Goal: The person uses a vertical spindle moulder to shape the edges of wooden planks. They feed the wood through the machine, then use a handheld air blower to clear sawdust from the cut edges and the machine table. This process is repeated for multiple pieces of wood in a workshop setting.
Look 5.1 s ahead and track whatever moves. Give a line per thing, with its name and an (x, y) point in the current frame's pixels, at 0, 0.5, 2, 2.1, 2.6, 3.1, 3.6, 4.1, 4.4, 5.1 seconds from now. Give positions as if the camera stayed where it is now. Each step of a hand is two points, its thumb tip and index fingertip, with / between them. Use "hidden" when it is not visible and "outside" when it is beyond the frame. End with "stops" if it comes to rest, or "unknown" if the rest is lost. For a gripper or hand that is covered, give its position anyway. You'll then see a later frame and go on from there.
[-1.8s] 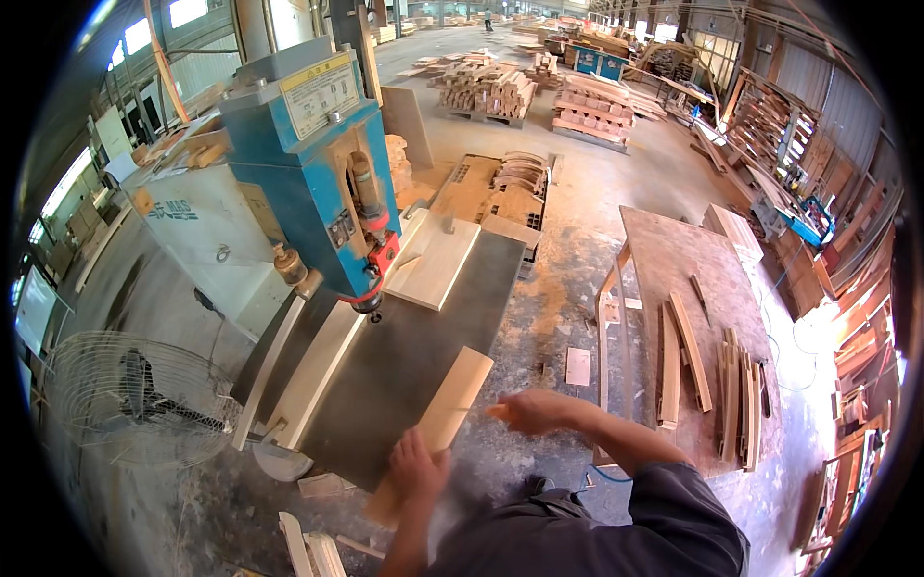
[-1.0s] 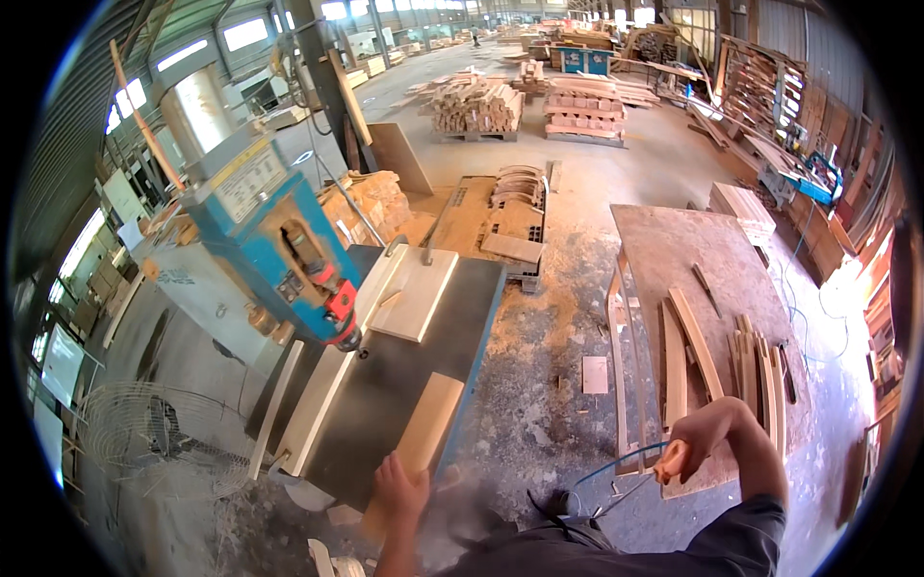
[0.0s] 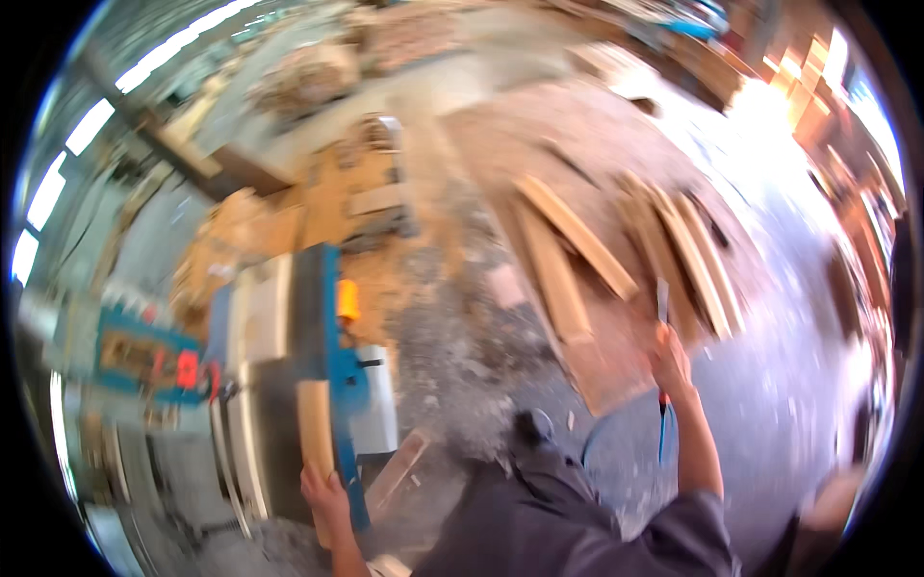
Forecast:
wide wooden plank: (318, 454) (325, 467) (318, 465) (318, 465) (318, 470) (324, 467) (325, 466) (320, 470) (323, 472) (296, 480)
orange air blow gun with blue hose: (663, 339) (654, 292) (661, 304) (661, 306) (642, 315) (650, 325) stops
thin pale wooden strip: (225, 464) (225, 464) (225, 464) (225, 464) (225, 464) (225, 464) (231, 456) (218, 457) (241, 490) (263, 451)
left hand: (333, 475)/(309, 461) (340, 477)/(313, 469) (334, 481)/(307, 471) (335, 483)/(309, 473) (334, 483)/(308, 475) (326, 485)/(306, 479) (243, 475)/(234, 473) (231, 479)/(228, 482) (254, 512)/(248, 509) (266, 473)/(257, 459)
right hand: (655, 348)/(662, 331) (654, 304)/(653, 286) (650, 316)/(661, 292) (652, 318)/(664, 292) (621, 326)/(623, 311) (352, 464)/(341, 436) (322, 464)/(318, 439) (321, 471)/(316, 447) (324, 466)/(318, 445) (293, 477)/(292, 455)

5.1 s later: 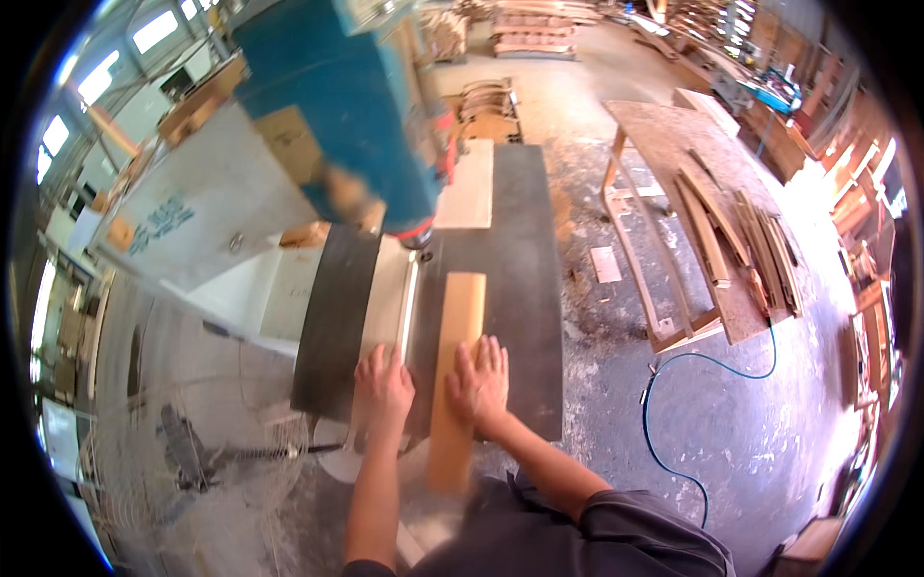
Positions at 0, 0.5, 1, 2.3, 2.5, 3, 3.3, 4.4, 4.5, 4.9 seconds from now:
wide wooden plank: (456, 378) (424, 372) (419, 372) (425, 348) (426, 345) (428, 340) (429, 335) (429, 317) stops
left hand: (401, 368)/(398, 345) (401, 364)/(397, 339) (398, 360)/(394, 337) (445, 448)/(427, 411) (445, 443)/(427, 408) (444, 437)/(428, 402) (446, 433)/(428, 398) (443, 417)/(429, 383) stops
right hand: (452, 373)/(464, 342) (420, 365)/(431, 336) (413, 361)/(429, 332) (430, 338)/(442, 310) (430, 337)/(442, 310) (430, 332)/(442, 305) (431, 329)/(443, 302) (429, 316)/(442, 289) (429, 315)/(443, 288) unknown

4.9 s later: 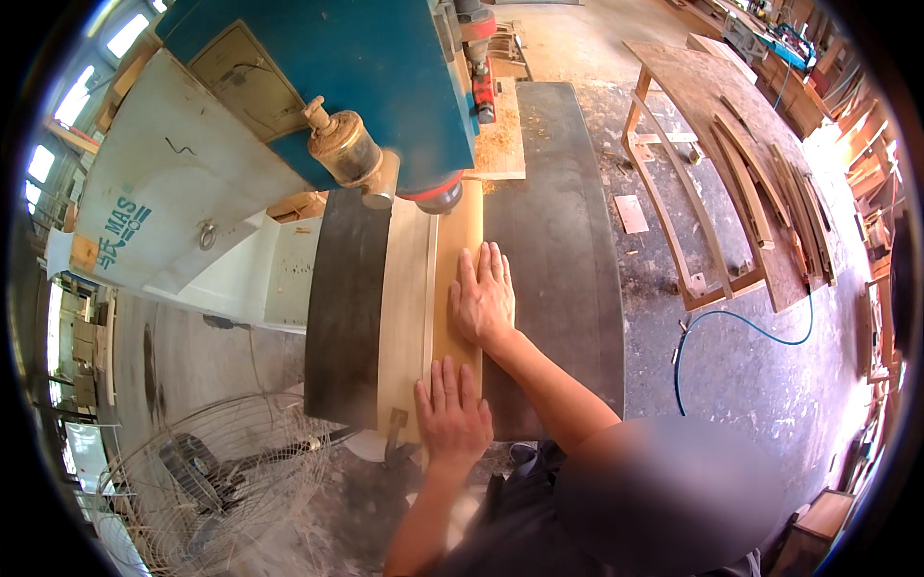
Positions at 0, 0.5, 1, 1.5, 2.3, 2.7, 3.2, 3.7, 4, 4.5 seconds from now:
wide wooden plank: (458, 286) (460, 283) (463, 309) (445, 310) (437, 317) (451, 315) (458, 326) (457, 321) (458, 313) (458, 301)
orange air blow gun with blue hose: (798, 254) (798, 254) (798, 254) (798, 254) (799, 250) (735, 242) (552, 244) (554, 278) (544, 304) (538, 298)
left hand: (484, 403)/(465, 365) (484, 400)/(465, 362) (479, 417)/(460, 382) (458, 362)/(442, 329) (453, 375)/(436, 339) (468, 364)/(449, 332) (481, 342)/(459, 314) (482, 342)/(461, 315) (480, 344)/(460, 315) (480, 327)/(459, 296)

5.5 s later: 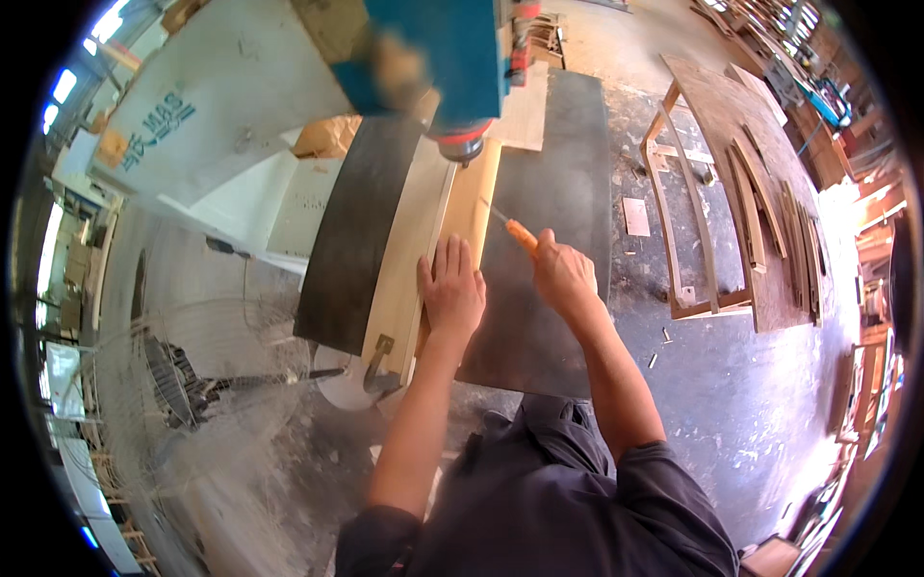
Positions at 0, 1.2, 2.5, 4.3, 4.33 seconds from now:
wide wooden plank: (459, 239) (453, 240) (453, 239) (454, 264) (455, 266)
orange air blow gun with blue hose: (523, 237) (555, 202) (608, 197) (469, 245) (468, 248)
left hand: (475, 275)/(461, 242) (467, 279)/(452, 244) (462, 280)/(447, 246) (475, 304)/(451, 265) (474, 308)/(450, 269)
right hand: (533, 254)/(549, 253) (542, 230)/(550, 226) (553, 243)/(546, 217) (470, 283)/(490, 246) (470, 287)/(489, 250)

